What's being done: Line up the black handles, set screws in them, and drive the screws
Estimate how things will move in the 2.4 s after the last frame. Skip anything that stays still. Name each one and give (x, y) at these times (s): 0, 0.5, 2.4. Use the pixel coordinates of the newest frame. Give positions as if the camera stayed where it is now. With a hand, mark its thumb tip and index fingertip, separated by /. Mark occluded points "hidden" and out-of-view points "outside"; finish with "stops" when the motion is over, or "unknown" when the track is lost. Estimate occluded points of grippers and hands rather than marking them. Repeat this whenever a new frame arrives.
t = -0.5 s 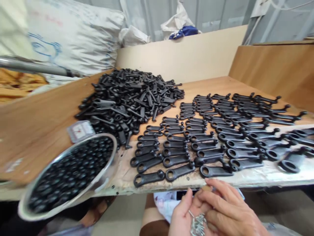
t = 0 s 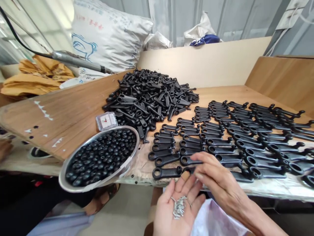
handful of silver screws: (180, 207) (164, 197) hidden
left hand: (177, 180)/(188, 175) (161, 175)/(173, 169) unknown
right hand: (201, 174)/(197, 181) (180, 158)/(179, 166) (178, 147)/(177, 154)

